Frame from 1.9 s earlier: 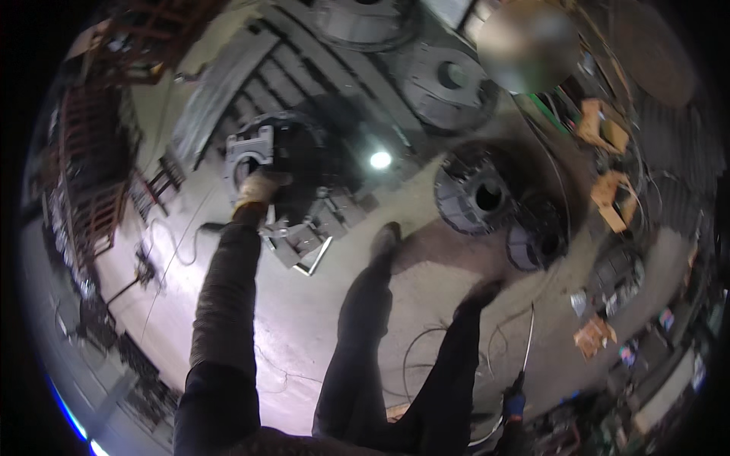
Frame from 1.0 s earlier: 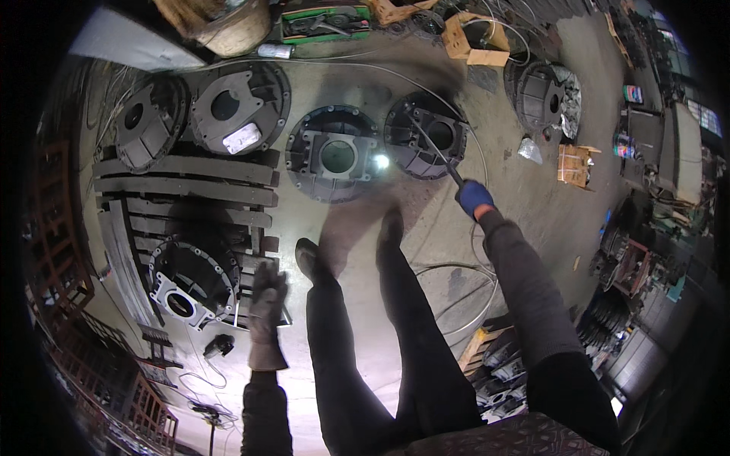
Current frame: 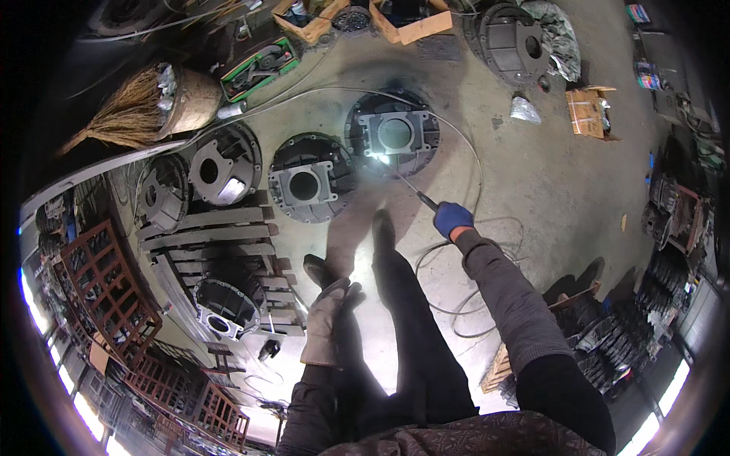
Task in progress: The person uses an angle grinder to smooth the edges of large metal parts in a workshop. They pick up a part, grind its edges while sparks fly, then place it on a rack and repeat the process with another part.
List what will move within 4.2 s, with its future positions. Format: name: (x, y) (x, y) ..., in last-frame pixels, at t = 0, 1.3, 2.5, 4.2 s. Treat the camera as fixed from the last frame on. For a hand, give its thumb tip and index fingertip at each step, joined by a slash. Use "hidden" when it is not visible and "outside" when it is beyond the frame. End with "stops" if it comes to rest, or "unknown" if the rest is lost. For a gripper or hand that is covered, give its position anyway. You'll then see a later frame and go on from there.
air blow gun with long nozzle: (428, 202) (423, 201) (470, 169) (444, 109)
left hand: (339, 293)/(347, 283) (319, 294)/(327, 287) (325, 277)/(332, 272) (341, 290)/(346, 282)
right hand: (440, 213)/(442, 213) (430, 210)/(433, 212) (475, 177)/(479, 181) (444, 111)/(452, 111)

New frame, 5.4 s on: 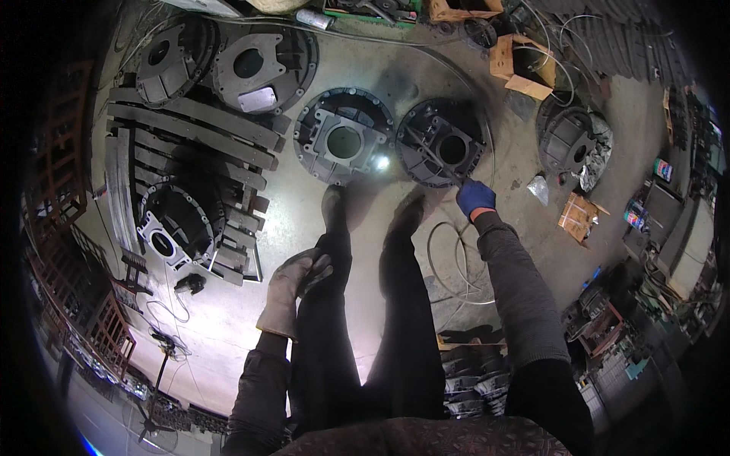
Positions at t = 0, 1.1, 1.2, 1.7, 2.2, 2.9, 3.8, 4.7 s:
air blow gun with long nozzle: (459, 180) (445, 236) (430, 220) (425, 211) (441, 234) (458, 245) (483, 212) (430, 288)
left hand: (307, 259)/(317, 252) (392, 260)/(392, 257) (394, 262)/(394, 257) (336, 264)/(338, 261) (339, 261)/(339, 259) (369, 187)/(373, 182) (415, 215)/(413, 217) (462, 138)/(461, 145)
right hand: (461, 193)/(464, 194) (452, 248)/(453, 246) (439, 232)/(439, 233) (430, 219)/(431, 220) (446, 243)/(446, 247) (463, 250)/(463, 252) (473, 228)/(470, 232) (426, 294)/(432, 283)

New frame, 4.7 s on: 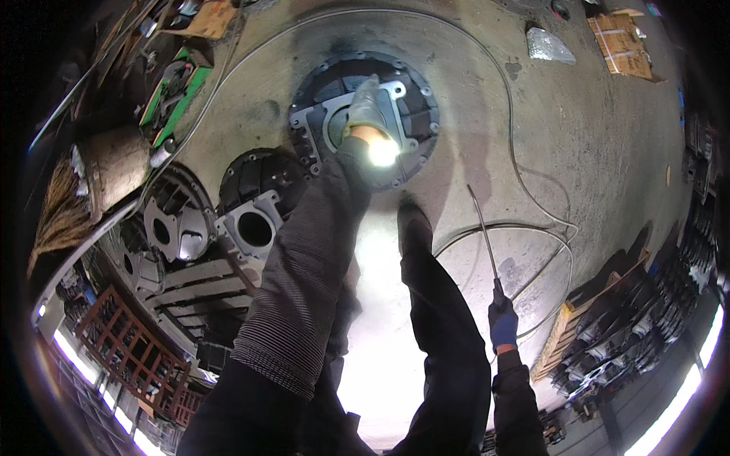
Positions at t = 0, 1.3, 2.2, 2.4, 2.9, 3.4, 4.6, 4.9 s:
dark cast metal bell housing: (363, 121) (228, 382) (228, 352) stops
dark cast metal bell housing: (260, 203) (260, 203) (260, 203) (260, 203) (269, 226) (305, 430) (283, 448) (217, 394)
air blow gun with long nozzle: (498, 292) (556, 329) (518, 324) (517, 334) (484, 336) (515, 280) hidden hidden
left hand: (367, 90)/(386, 93) (226, 401)/(225, 394) (233, 354)/(234, 341) (253, 285)/(250, 268) (290, 249)/(286, 246) (309, 426)/(308, 419) (274, 452)/(258, 439) (181, 401)/(193, 383)
right hand: (497, 303)/(500, 283) (556, 321)/(560, 318) (519, 331)/(526, 327) (514, 340)/(521, 331) (491, 341)/(498, 333) (525, 277)/(528, 248) unknown

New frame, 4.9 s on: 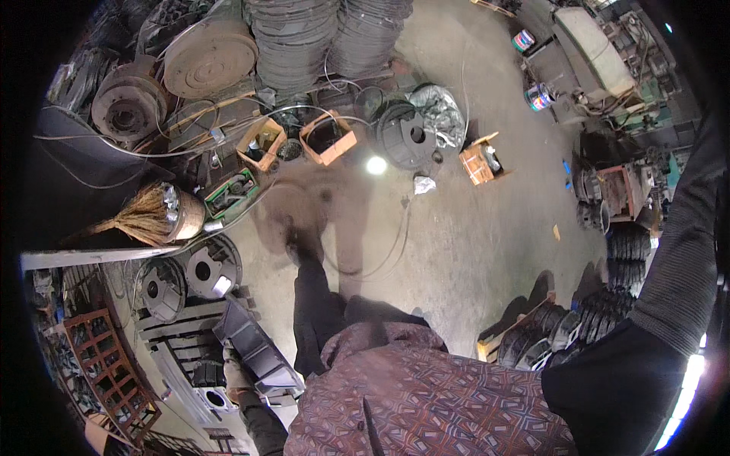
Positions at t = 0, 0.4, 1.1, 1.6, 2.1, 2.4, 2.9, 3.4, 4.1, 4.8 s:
dark cast metal bell housing: (257, 348) (236, 310) (243, 256) (271, 183) (280, 184) (280, 198) (316, 282) (403, 395) (429, 427) outside
left hand: (231, 349)/(236, 347) (209, 302)/(212, 306) (216, 263)/(220, 260) (248, 182)/(252, 179) (262, 194)/(265, 192) (263, 201)/(264, 196) (314, 294)/(304, 285) (401, 392)/(396, 387) (436, 428)/(441, 418) outside
right hand: (590, 74)/(592, 77) (546, 18)/(552, 22) outside outside outside (319, 0)/(320, 0) (336, 149)/(333, 149) (321, 192)/(317, 190) (229, 381)/(231, 375) (253, 417)/(251, 413)

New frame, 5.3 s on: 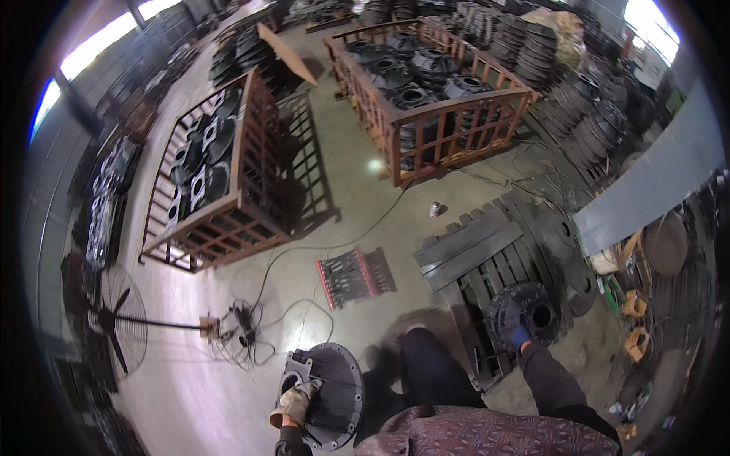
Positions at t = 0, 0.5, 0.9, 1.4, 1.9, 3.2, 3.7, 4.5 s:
dark cast metal bell housing: (323, 394) (357, 269) (440, 221) (463, 245) (461, 251) (443, 242) (443, 242) (458, 247)
angle grinder: (421, 351) (421, 351) (421, 351) (421, 351) (425, 350) (403, 280) (426, 332) (442, 268)
left hand: (316, 389)/(318, 385) (361, 262)/(360, 265) (441, 227)/(437, 225) (462, 251)/(458, 246) (451, 257)/(449, 254) (414, 294)/(414, 307) (461, 219)/(467, 228) (444, 251)/(449, 249)
right hand: (496, 341)/(496, 331) (477, 353)/(478, 352) (458, 336)/(455, 337) (381, 349)/(382, 348) (404, 350)/(402, 361) (390, 290)/(403, 296) (418, 337)/(427, 345) (423, 287)/(432, 291)

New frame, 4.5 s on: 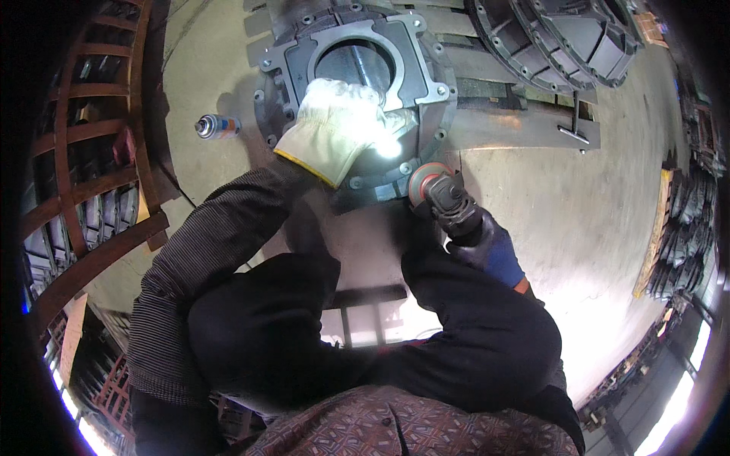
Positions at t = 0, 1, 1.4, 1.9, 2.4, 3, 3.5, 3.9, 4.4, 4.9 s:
dark cast metal bell housing: (356, 97) (351, 90) (351, 87) (336, 97) (330, 100) (331, 95) stops
angle grinder: (449, 205) (411, 204) (427, 207) (423, 207) (413, 209) (430, 201) (416, 199) (419, 198) stops
left hand: (350, 140)/(345, 122) (351, 123)/(343, 104) (357, 119)/(353, 99) (338, 143)/(338, 122) (336, 150)/(335, 131) (353, 122)/(360, 102) (329, 141)/(330, 117) (337, 134)/(338, 112) (316, 140)/(320, 111) (322, 139)/(332, 111)
right hand: (447, 239)/(457, 209) (420, 240)/(427, 201) (429, 239)/(442, 212) (433, 239)/(439, 204) (419, 247)/(425, 204) (437, 230)/(440, 204) (425, 235)/(432, 197) (424, 234)/(434, 196) (427, 232)/(438, 197) (425, 224)/(437, 194)

